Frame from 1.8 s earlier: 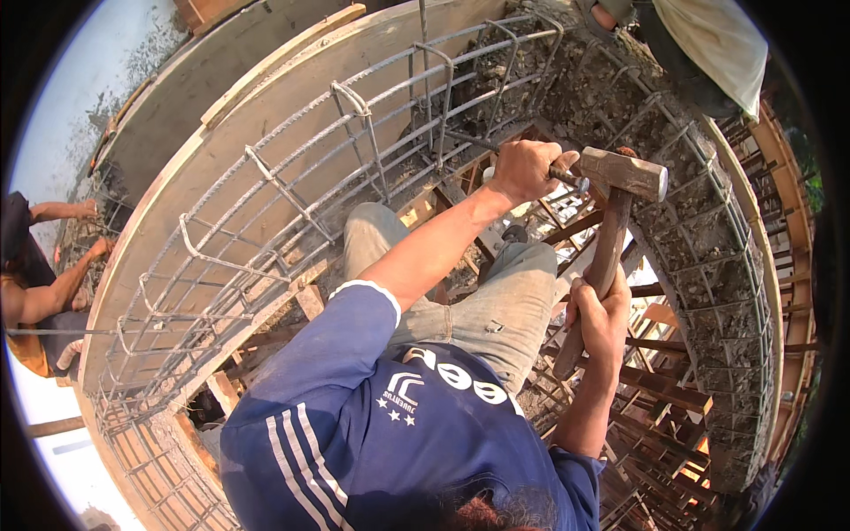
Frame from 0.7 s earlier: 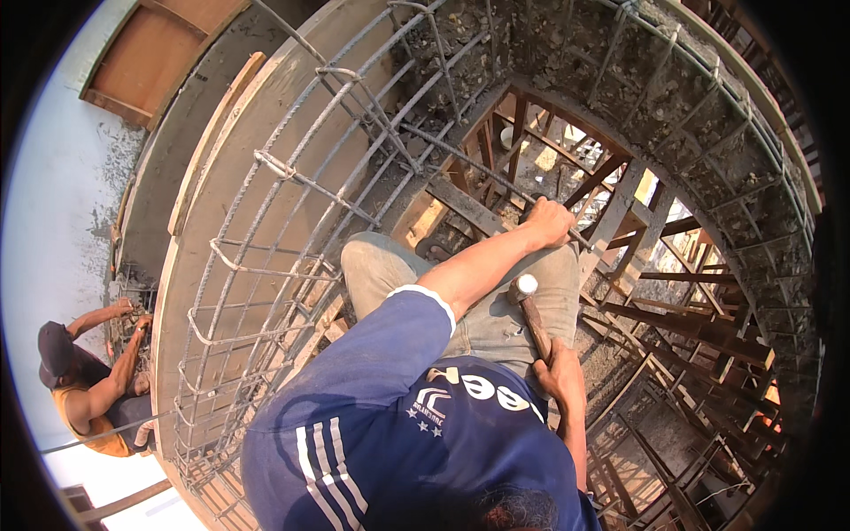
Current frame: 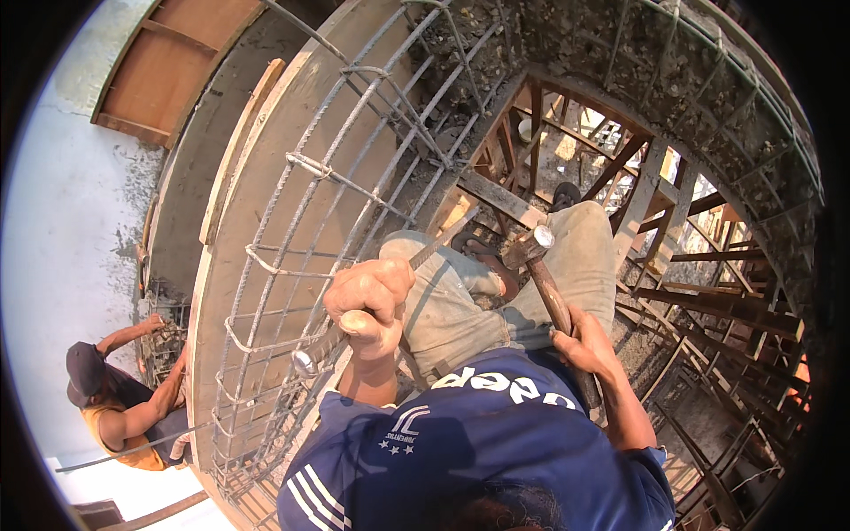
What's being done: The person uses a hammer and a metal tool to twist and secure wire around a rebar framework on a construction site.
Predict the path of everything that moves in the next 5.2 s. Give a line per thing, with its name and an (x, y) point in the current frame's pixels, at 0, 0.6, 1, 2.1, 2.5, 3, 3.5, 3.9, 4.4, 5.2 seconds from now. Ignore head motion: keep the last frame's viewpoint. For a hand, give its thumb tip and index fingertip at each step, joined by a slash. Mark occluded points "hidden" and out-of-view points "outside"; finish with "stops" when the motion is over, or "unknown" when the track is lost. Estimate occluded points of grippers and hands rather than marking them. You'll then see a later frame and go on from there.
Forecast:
wooden-handled sledge hammer: (554, 303) (383, 327) (299, 309) (301, 312) (306, 310) (307, 311) (305, 313) (302, 311) (304, 308) (308, 282)
long steel rebar chisel: (379, 292) (360, 301) (322, 273) (314, 274) (321, 273) (321, 273) (322, 273) (320, 274) (323, 275) (311, 277)
left hand: (354, 327)/(392, 310) (350, 315)/(362, 297) (228, 292)/(262, 283) (241, 298)/(269, 281) (240, 298)/(268, 279) (242, 298)/(270, 279) (240, 297)/(268, 278) (241, 299)/(270, 279) (235, 290)/(268, 269) (247, 273)/(265, 263)
right hand: (557, 335)/(561, 324) (434, 301)/(425, 272) (427, 119)/(428, 99) (431, 110)/(453, 115) (448, 131)/(443, 107) (468, 135)/(468, 125) (443, 137)/(445, 133) (485, 125)/(484, 122) (448, 137)/(447, 135) (440, 153)/(447, 146)

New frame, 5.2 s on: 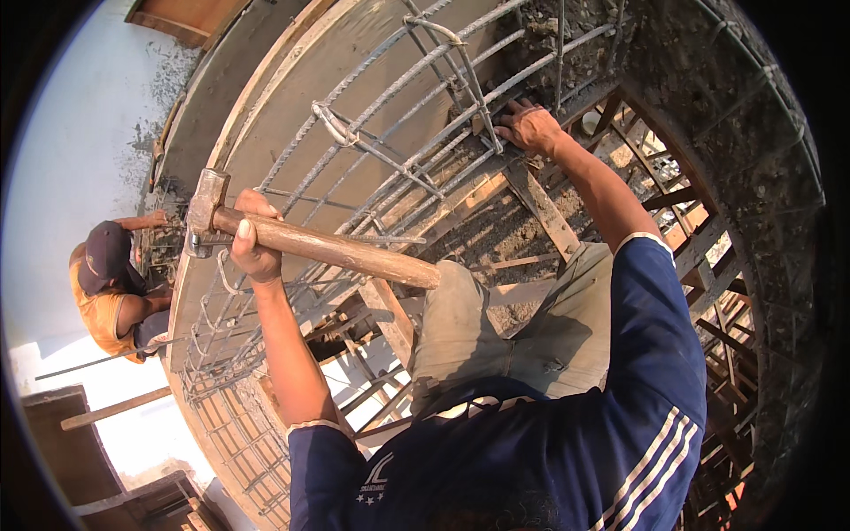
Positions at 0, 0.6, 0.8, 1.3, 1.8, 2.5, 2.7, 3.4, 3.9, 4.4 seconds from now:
wooden-handled sledge hammer: (308, 244) (313, 238) (311, 236) (308, 230) (305, 232) (348, 246) (433, 308) (635, 403) (643, 440) (644, 435)
long steel rebar chisel: (312, 239) (304, 239) (284, 238) (270, 233) (267, 232) (313, 260) (389, 309) (548, 319) (552, 336) (564, 213)
left hand: (244, 224)/(268, 210) (247, 221)/(266, 210) (253, 218)/(272, 205) (262, 215)/(280, 201) (266, 215)/(281, 202) (270, 226)/(297, 217) (407, 304)/(417, 283) (585, 399)/(587, 390) (586, 411)/(576, 388) (639, 279)/(601, 245)
right hand: (498, 130)/(509, 124) (499, 114)/(503, 105) (496, 119)/(487, 104) (503, 119)/(490, 102) (514, 117)/(499, 101) (593, 301)/(627, 278) (601, 323)/(619, 307) (590, 394)/(600, 387) (613, 418)/(622, 425) (619, 420)/(633, 420)

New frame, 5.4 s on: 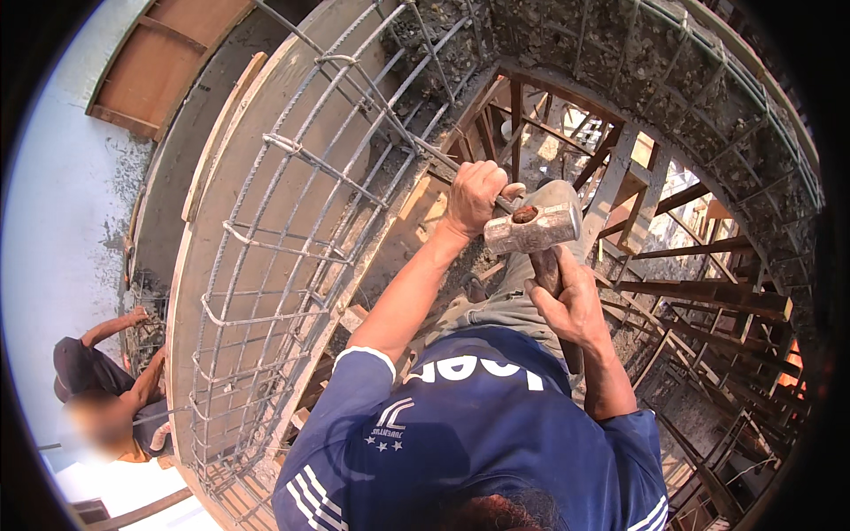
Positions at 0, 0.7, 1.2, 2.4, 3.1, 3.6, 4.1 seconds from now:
wooden-handled sledge hammer: (549, 276) (551, 289) (546, 287) (689, 355) (718, 340) (610, 264) (562, 291)
long steel rebar chisel: (462, 174) (483, 195) (482, 213) (515, 169) (511, 155) (497, 167) (385, 122)
left hand: (528, 191)/(499, 190) (538, 260)/(521, 233) (539, 268)/(515, 267) (578, 220)/(567, 206) (573, 175)/(543, 178) (557, 184)/(520, 183) (348, 85)/(360, 120)
right hand: (538, 286)/(544, 259) (545, 291)/(556, 277) (543, 295)/(552, 284) (719, 334)/(723, 318) (721, 319)/(734, 308) (594, 265)/(601, 255) (556, 303)/(558, 281)

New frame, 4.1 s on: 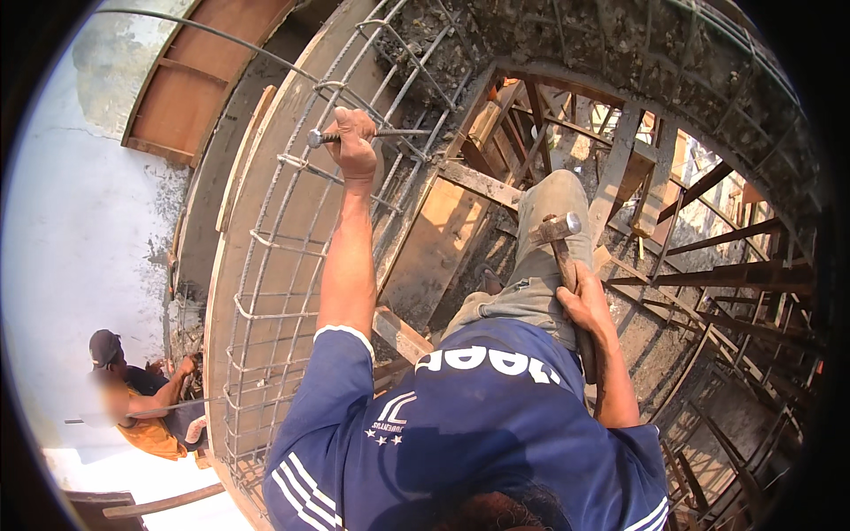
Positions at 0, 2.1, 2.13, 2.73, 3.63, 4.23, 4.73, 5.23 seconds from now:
wooden-handled sledge hammer: (570, 279) (430, 15) (421, 82) (546, 273) (549, 269) (546, 262) (505, 241) (458, 280)
long steel rebar chisel: (369, 134) (392, 70) (395, 68) (398, 56) (430, 204) (445, 199) (431, 236) (456, 206)
left hand: (331, 108)/(350, 136) (419, 62)/(413, 76) (421, 61)/(415, 74) (429, 47)/(419, 68) (465, 248)/(454, 240) (435, 196)/(454, 201) (432, 256)/(438, 269) (440, 249)/(459, 243)
right hand: (564, 291)/(566, 269) (417, 38)/(446, 4) (439, 83)/(455, 56) (543, 274)/(544, 257) (537, 275)/(537, 267) (535, 272)/(537, 265) (484, 227)/(489, 227) (462, 291)/(453, 256)

